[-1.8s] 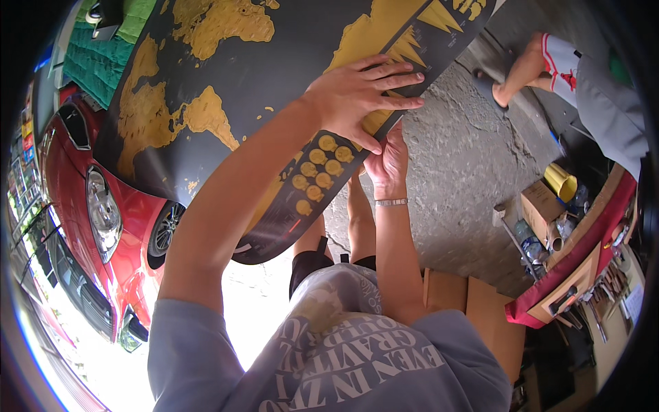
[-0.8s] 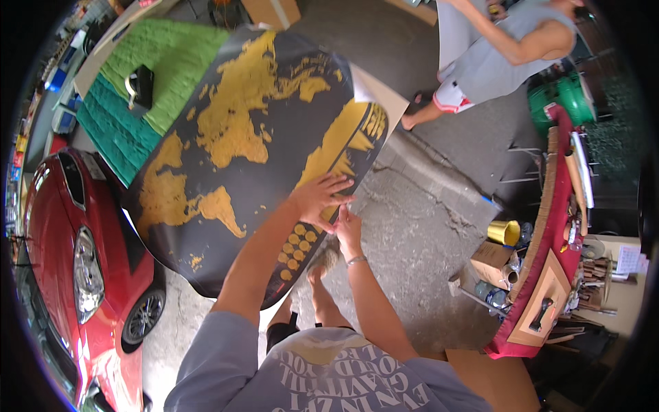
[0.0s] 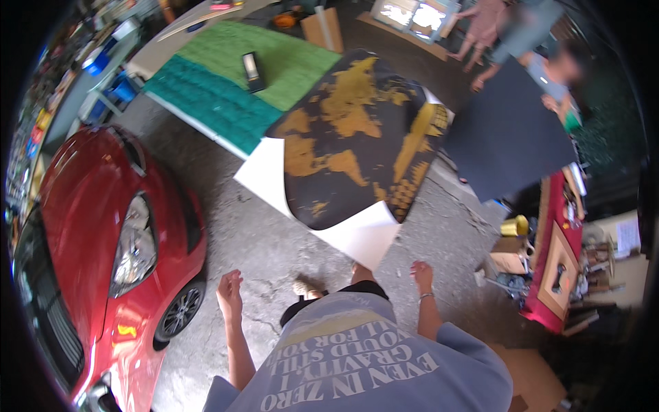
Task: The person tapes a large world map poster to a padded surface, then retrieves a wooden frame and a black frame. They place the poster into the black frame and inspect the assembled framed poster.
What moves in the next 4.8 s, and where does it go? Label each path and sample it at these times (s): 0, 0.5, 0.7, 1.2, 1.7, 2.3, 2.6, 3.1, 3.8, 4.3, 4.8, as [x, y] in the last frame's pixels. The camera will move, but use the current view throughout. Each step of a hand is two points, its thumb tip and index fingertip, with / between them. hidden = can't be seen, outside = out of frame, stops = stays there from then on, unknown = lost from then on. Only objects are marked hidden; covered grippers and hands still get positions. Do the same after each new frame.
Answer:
black and gold world map poster: [355, 139] [355, 139] [355, 139] [355, 139] [355, 139] [356, 153] [357, 151] [361, 155] [360, 153] [339, 150] [332, 146]
white backing board: [345, 170] [345, 170] [345, 170] [345, 170] [347, 166] [342, 177] [345, 173] [351, 174] [347, 163] [326, 163] [321, 153]
black tape dispenser: [253, 72] [253, 72] [253, 72] [253, 72] [254, 71] [224, 79] [229, 74] stops
left hand: [235, 274]/[237, 273] [217, 242]/[219, 238] [199, 237]/[205, 238] [212, 156]/[212, 156] [271, 91]/[247, 90] [215, 95]/[208, 86] [241, 122]/[243, 118] [308, 100]/[312, 114] [279, 177]/[282, 182] [287, 199]/[289, 203] [221, 201]/[224, 208]
right hand: [416, 260]/[412, 264] [401, 162]/[395, 161] [291, 153]/[284, 157] [279, 247]/[291, 262] [279, 217]/[274, 213] [290, 239]/[288, 239] [293, 241]/[292, 237] [300, 245]/[298, 244] [421, 265]/[407, 273] [429, 227]/[421, 231] [373, 108]/[366, 108]

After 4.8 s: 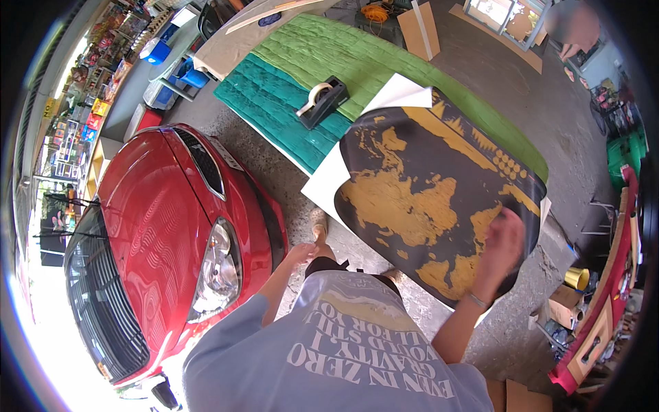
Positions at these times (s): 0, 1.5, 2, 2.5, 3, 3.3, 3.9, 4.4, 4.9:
left hand: [315, 246]/[317, 249] [264, 127]/[270, 125] [412, 205]/[422, 207] [381, 261]/[412, 280] stops
right hand: [508, 224]/[500, 218] [284, 176]/[285, 178] [370, 275]/[369, 274] [392, 277]/[390, 272] [397, 274]/[393, 270] stops

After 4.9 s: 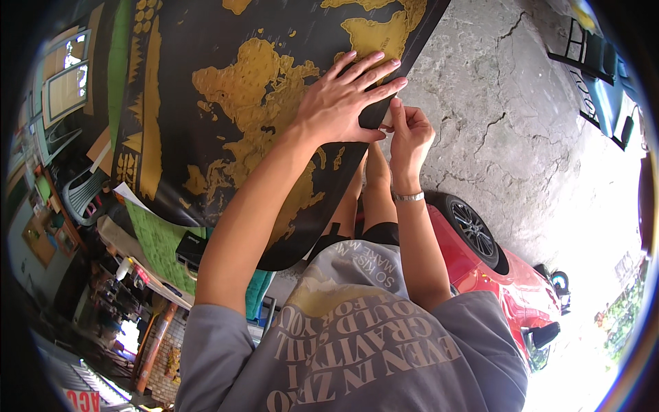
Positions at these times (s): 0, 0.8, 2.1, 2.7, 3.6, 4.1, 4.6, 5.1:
left hand: [383, 135]/[407, 82] [387, 138]/[407, 82] [379, 104]/[408, 82] [386, 103]/[408, 85] [392, 126]/[396, 100] [255, 303]/[255, 295] [299, 283]/[301, 276] [288, 288]/[288, 281]
right hand: [394, 102]/[390, 112] [388, 114]/[390, 113] [386, 99]/[373, 87] [396, 100]/[386, 101] [445, 122]/[436, 131] [241, 286]/[238, 272] [232, 260]/[235, 254] [271, 279]/[269, 274]

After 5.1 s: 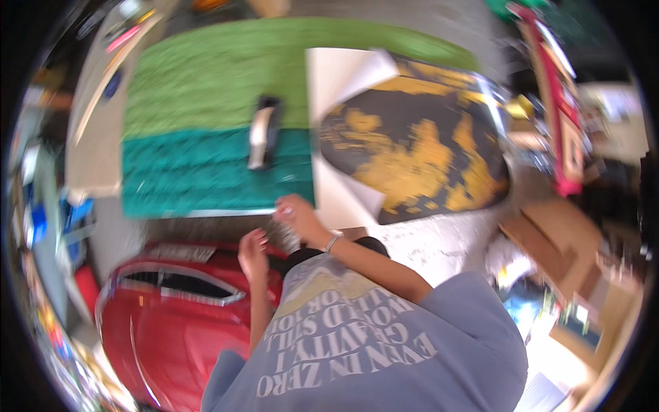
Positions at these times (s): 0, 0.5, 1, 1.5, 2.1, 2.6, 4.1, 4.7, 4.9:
piece of masking tape: hidden hidden hidden [492, 217] [491, 200] [489, 203] [487, 203] [489, 203] hidden
left hand: [256, 235]/[260, 230] [381, 155]/[379, 143] [451, 180]/[460, 159] [474, 210]/[490, 196] [474, 208]/[491, 208] stops
right hand: [280, 213]/[282, 207] [454, 196]/[470, 181] [478, 206]/[495, 198] [490, 211]/[493, 207] [493, 200]/[490, 199] [491, 201]/[488, 202] stops

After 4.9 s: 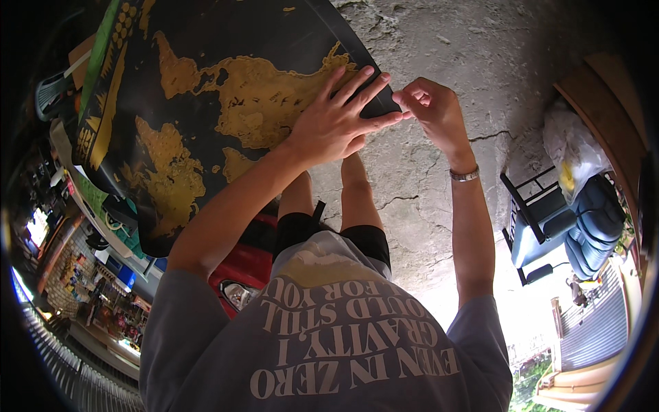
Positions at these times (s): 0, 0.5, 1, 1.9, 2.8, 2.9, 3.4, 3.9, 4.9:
left hand: [364, 136]/[408, 121] [362, 135]/[405, 121] [361, 135]/[404, 122] [381, 138]/[403, 129] [282, 261]/[288, 254] [298, 266]/[303, 259] [276, 264]/[280, 255] [173, 282]/[175, 276] outside
right hand: [399, 98]/[402, 98] [397, 95]/[401, 99] [392, 99]/[381, 95] [419, 105]/[424, 124] [131, 224]/[135, 215] [133, 219]/[136, 214] [145, 220]/[146, 220] [150, 274]/[138, 272] unknown

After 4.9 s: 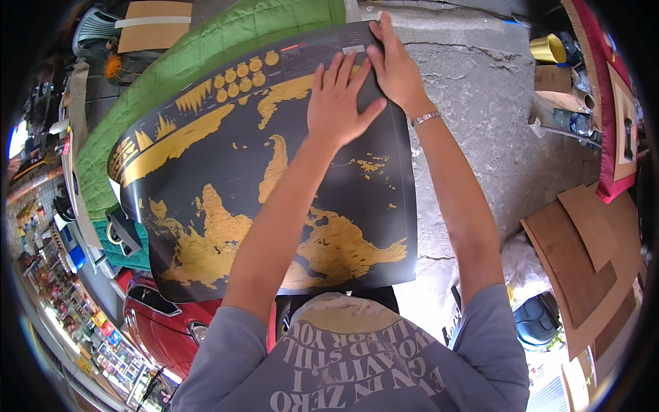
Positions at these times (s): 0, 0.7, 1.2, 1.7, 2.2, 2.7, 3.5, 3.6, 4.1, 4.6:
black and gold world map poster: [263, 173] [263, 173] [263, 173] [263, 173] [263, 173] [263, 173] [263, 173] [263, 173] [263, 173] [255, 193]
piece of masking tape: [374, 16] [387, 31] [386, 31] [384, 32] hidden hidden hidden hidden hidden hidden
left hand: [383, 102]/[368, 61] [391, 69]/[376, 32] [392, 71]/[375, 33] unknown
right hand: [371, 50]/[385, 18] [390, 27]/[389, 30] [386, 26]/[384, 30] [382, 26]/[383, 30] [380, 29]/[383, 32] [385, 30]/[377, 32] [378, 25]/[375, 32] [376, 25]/[376, 33] [393, 21]/[402, 41] [204, 75]/[211, 56]

